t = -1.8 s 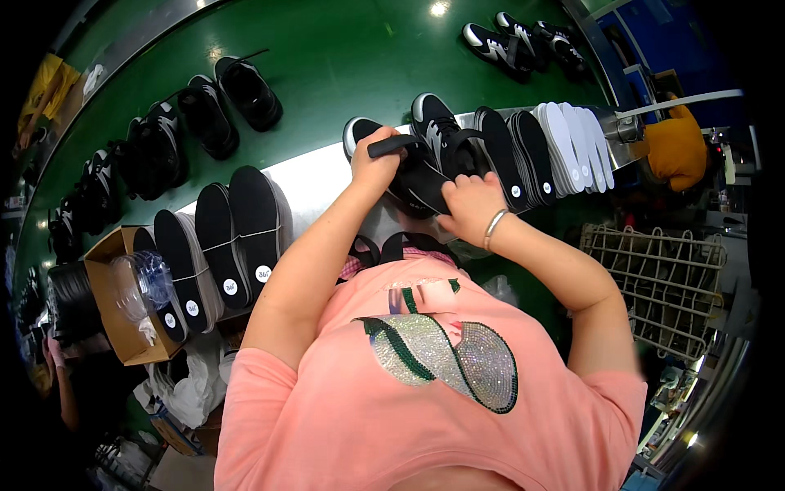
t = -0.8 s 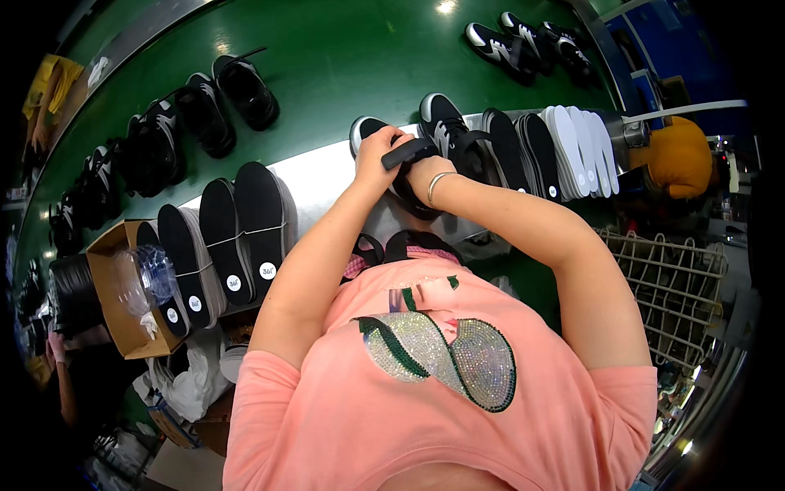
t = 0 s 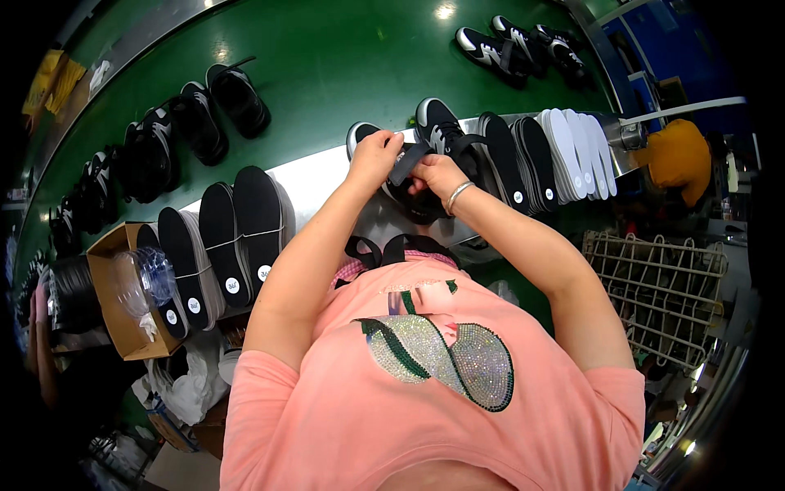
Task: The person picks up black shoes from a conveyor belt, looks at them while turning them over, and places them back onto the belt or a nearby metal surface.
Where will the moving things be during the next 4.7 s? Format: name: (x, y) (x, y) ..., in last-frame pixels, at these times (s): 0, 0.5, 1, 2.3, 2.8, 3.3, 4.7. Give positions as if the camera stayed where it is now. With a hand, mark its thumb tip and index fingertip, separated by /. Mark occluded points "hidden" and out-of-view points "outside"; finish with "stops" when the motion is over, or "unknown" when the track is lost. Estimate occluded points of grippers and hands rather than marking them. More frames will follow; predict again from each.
black and silver sneaker: (400, 176) (358, 164) stops
black and silver sneaker: (450, 137) (450, 137) (447, 152) (438, 173) (439, 176) (432, 178) (433, 181)
black insole: (537, 160) (537, 160) (537, 160) (530, 195) (461, 191) hidden (451, 199)
left hand: (399, 134)/(396, 142) (372, 134)/(362, 124) (101, 272)/(90, 276) (440, 150)/(431, 142) (445, 154)/(434, 150) (439, 151)/(431, 149) (438, 147)/(430, 147)
right hand: (407, 163)/(407, 175) (436, 184)/(432, 193) (462, 198)/(470, 184) (526, 184)/(521, 192) (476, 220)/(484, 195) (449, 193)/(449, 193) (457, 169)/(453, 179)

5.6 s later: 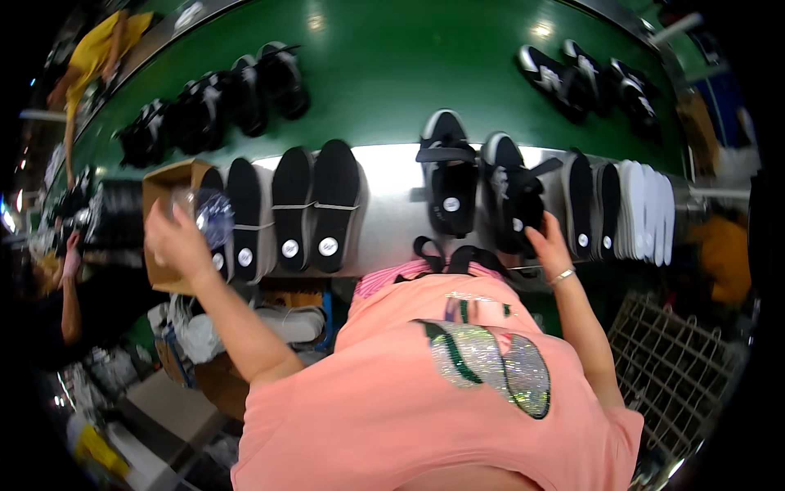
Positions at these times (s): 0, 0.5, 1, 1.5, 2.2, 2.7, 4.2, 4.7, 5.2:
black and silver sneaker: (449, 172) (409, 140) (327, 70) stops
black and silver sneaker: (512, 193) (448, 180) (370, 76) stops
black and silver sneaker: (552, 82) (552, 82) (553, 82) (557, 65) (489, 152) (490, 155) (482, 169) (476, 175) (480, 176)
black and silver sneaker: (586, 74) (586, 74) (586, 74) (586, 73) (528, 162) stops
black insole: (489, 205) (461, 193) (415, 71) hidden hidden hidden hidden hidden hidden
black insole: (580, 203) (580, 203) (580, 203) (580, 203) (580, 203) (577, 190) (495, 180) (495, 186) (495, 192)
left hand: (173, 203)/(156, 200) (445, 174)/(441, 131) (438, 134)/(431, 111) (461, 181)/(456, 158) (490, 168)/(488, 148) (497, 160)/(496, 149) (495, 140)/(492, 145) (492, 140)/(485, 144) (493, 140)/(485, 145)
right hand: (529, 229)/(538, 209) (496, 210)/(501, 188) (572, 120)/(580, 105) (557, 93)/(566, 93) (543, 209)/(554, 191) (566, 211)/(586, 197) (498, 202)/(495, 199) (496, 207)/(494, 198) (499, 221)/(495, 206)

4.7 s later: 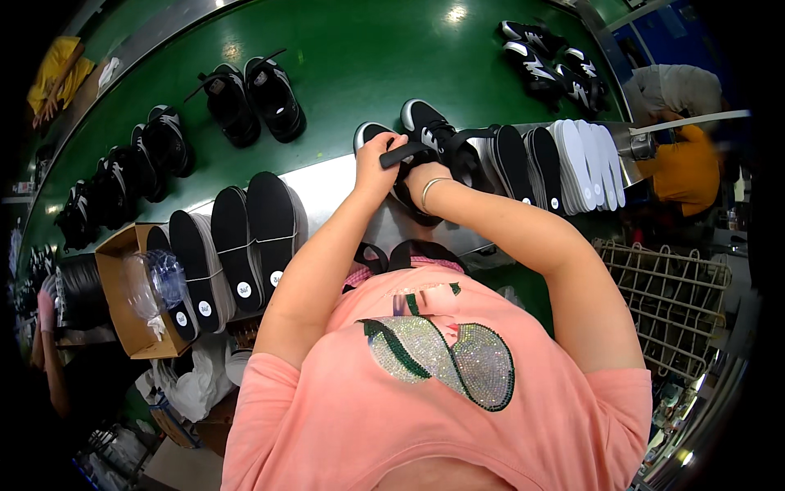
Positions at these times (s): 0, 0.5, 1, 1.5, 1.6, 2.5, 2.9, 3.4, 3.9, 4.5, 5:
black and silver sneaker: (397, 174) (401, 175) (390, 178) (374, 173) stops
black and silver sneaker: (442, 142) (442, 142) (442, 142) (442, 142) (442, 142) (444, 159) (452, 175) (451, 183) stops
black insole: (419, 181) (420, 187) (397, 196) hidden hidden hidden hidden hidden hidden hidden hidden
black insole: (546, 167) (546, 167) (546, 167) (546, 167) (546, 167) (542, 158) (547, 174) (463, 193) (455, 200) (460, 202) (463, 203)
left hand: (404, 136)/(399, 141) (404, 136)/(399, 142) (391, 132)/(390, 139) (403, 195)/(404, 185) (311, 186)/(316, 176) (447, 170)/(454, 131) (452, 158)/(441, 145) (456, 164)/(450, 163) stops
right hand: (426, 201)/(423, 192) (432, 215)/(425, 200) (422, 170)/(420, 181) (443, 197)/(439, 198) (459, 187)/(457, 179) (534, 174)/(550, 168) (547, 172)/(548, 179) (470, 217)/(476, 209) (463, 209)/(463, 206) (462, 209)/(461, 206) (476, 229)/(474, 221)

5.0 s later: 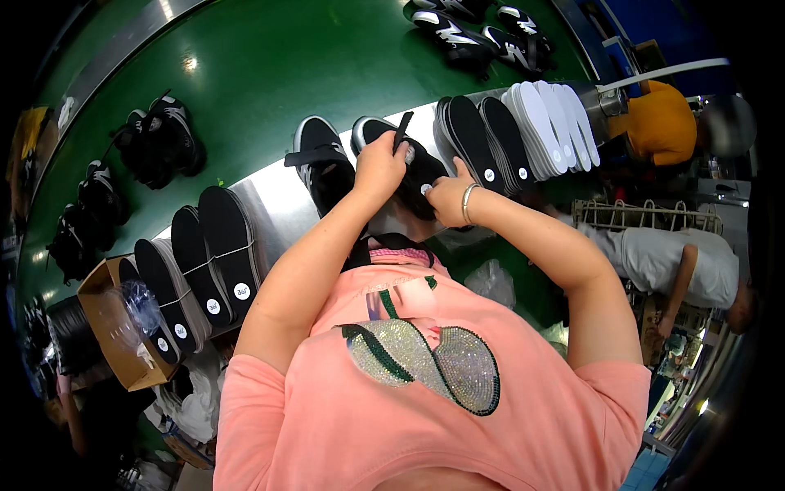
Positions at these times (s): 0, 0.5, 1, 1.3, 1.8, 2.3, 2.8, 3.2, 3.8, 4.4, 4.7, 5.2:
black and silver sneaker: (323, 163) (323, 163) (323, 163) (323, 163) (307, 183) (220, 105) (198, 122) stops
black and silver sneaker: (400, 167) (399, 171) (319, 199) (319, 199) (351, 177) (272, 99) (234, 101) stops
black and silver sneaker: (451, 42) (451, 42) (451, 42) (451, 42) (451, 42) (451, 42) (417, 22) (407, 24) (337, 111) (366, 149) (360, 153) (360, 158)
black and silver sneaker: (446, 6) (446, 6) (446, 6) (446, 6) (446, 6) (446, 6) (446, 6) outside (379, 80) (403, 131) stops
black insole: (423, 184) hidden hidden hidden (372, 194) (279, 121) (253, 97) (253, 97) (253, 97) hidden hidden hidden
black insole: (472, 142) (472, 142) (472, 142) (472, 142) (472, 142) (472, 142) (472, 142) (472, 142) (472, 142) (472, 142) (472, 142) (468, 125)
left hand: (406, 143)/(397, 146) (402, 142)/(398, 143) (434, 175)/(425, 157) (160, 230)/(157, 215) (301, 213)/(267, 177) (252, 111)/(224, 81) (321, 178)/(309, 155) (322, 178)/(311, 163) (371, 158)/(332, 130) (352, 165)/(353, 191) (358, 159)/(363, 150) (381, 158)/(375, 145)
right hand: (440, 209)/(437, 201) (411, 160)/(410, 173) (443, 177)/(434, 184) (454, 177)/(451, 162) (381, 211)/(391, 183) (429, 114)/(430, 93) (449, 53)/(442, 30) (440, 21)/(437, 21) (387, 139)/(394, 138) (392, 213)/(388, 195) (393, 201)/(393, 190) (459, 152)/(476, 137)

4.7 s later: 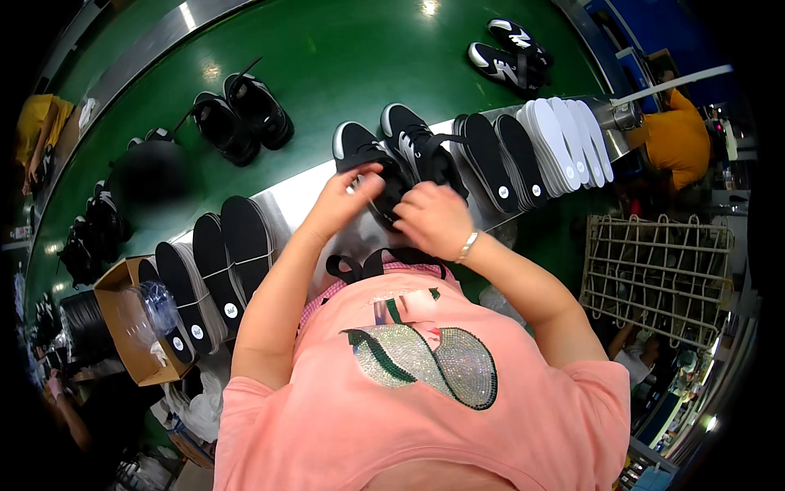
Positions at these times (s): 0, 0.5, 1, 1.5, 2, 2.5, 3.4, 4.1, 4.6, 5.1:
black and silver sneaker: (373, 172) (377, 175) (384, 186) (383, 187) (382, 185) (379, 186) (380, 187) (346, 198) (335, 190) (335, 190)
black and silver sneaker: (423, 150) (423, 150) (423, 150) (423, 150) (423, 150) (423, 150) (423, 150) (423, 150) (423, 150) (395, 170)
black insole: (489, 162) (484, 142) (497, 134) (440, 177) (408, 198) (398, 193) (403, 194) (358, 214) (350, 218) (350, 218)
left hand: (373, 176)/(378, 167) (396, 175)/(391, 162) (373, 158)/(378, 152) (377, 161)/(382, 156) (381, 160)/(383, 155) (384, 157)/(382, 156) (381, 150)/(378, 156) (328, 156)/(321, 146) (192, 239)/(193, 230) (280, 201)/(249, 165)
right hand: (406, 217)/(407, 206) (474, 169)/(491, 154) (486, 159)/(505, 145) (473, 204)/(478, 199) (414, 224)/(423, 206) (406, 209)/(405, 204) (410, 227)/(408, 212) (408, 185)/(410, 196) (441, 191)/(443, 182) (427, 211)/(438, 194)

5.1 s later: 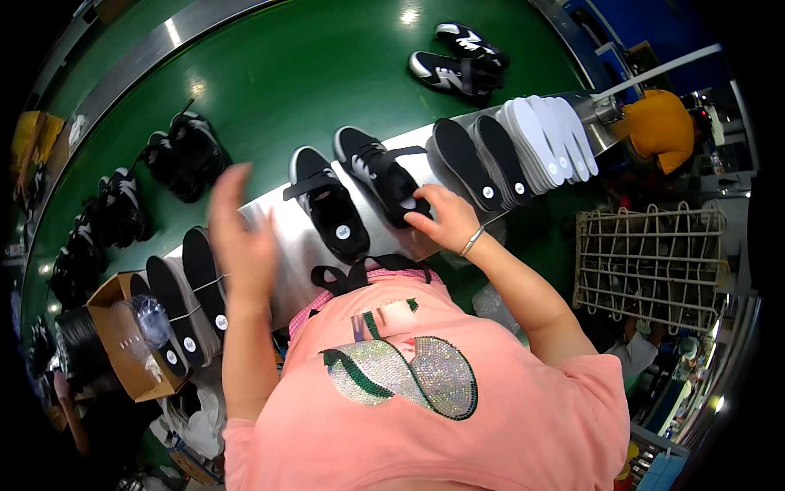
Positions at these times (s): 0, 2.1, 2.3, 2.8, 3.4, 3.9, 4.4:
black and silver sneaker: (380, 176) (397, 196) (399, 201) (397, 197) (398, 197) (399, 203) (393, 199)
black insole: (500, 156) (414, 198) (428, 210) (422, 210) (416, 210) (412, 213) (407, 216)
left hand: (269, 207)/(238, 173) (406, 176)/(397, 171) (403, 175)/(395, 172) (397, 172)/(391, 172) (394, 171)/(386, 169) (401, 174)/(393, 173) (400, 162)/(385, 147)
right hand: (414, 213)/(423, 196) (421, 220)/(425, 208) (456, 243)/(458, 221) (424, 214)/(422, 212) (432, 232)/(434, 225) (408, 193)/(408, 205) (437, 187)/(436, 200)

